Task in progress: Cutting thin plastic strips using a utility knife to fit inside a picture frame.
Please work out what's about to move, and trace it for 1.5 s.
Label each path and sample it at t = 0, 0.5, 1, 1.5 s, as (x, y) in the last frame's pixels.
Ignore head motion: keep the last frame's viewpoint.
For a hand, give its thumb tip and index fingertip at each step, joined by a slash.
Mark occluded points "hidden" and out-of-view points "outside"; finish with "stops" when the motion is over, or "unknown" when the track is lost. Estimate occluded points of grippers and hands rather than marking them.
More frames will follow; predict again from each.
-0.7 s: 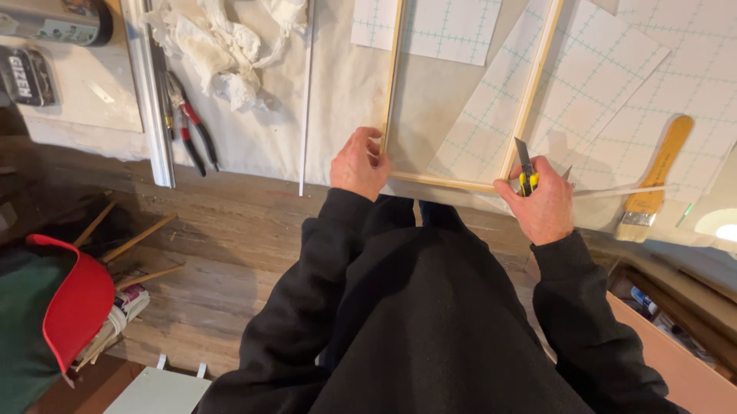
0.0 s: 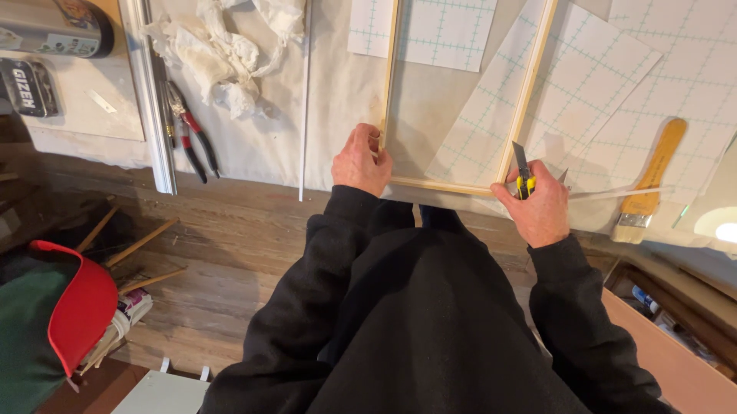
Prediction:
left hand: (381, 151)/(374, 136) (391, 69)/(385, 54) (393, 69)/(384, 54) (392, 61)/(384, 49)

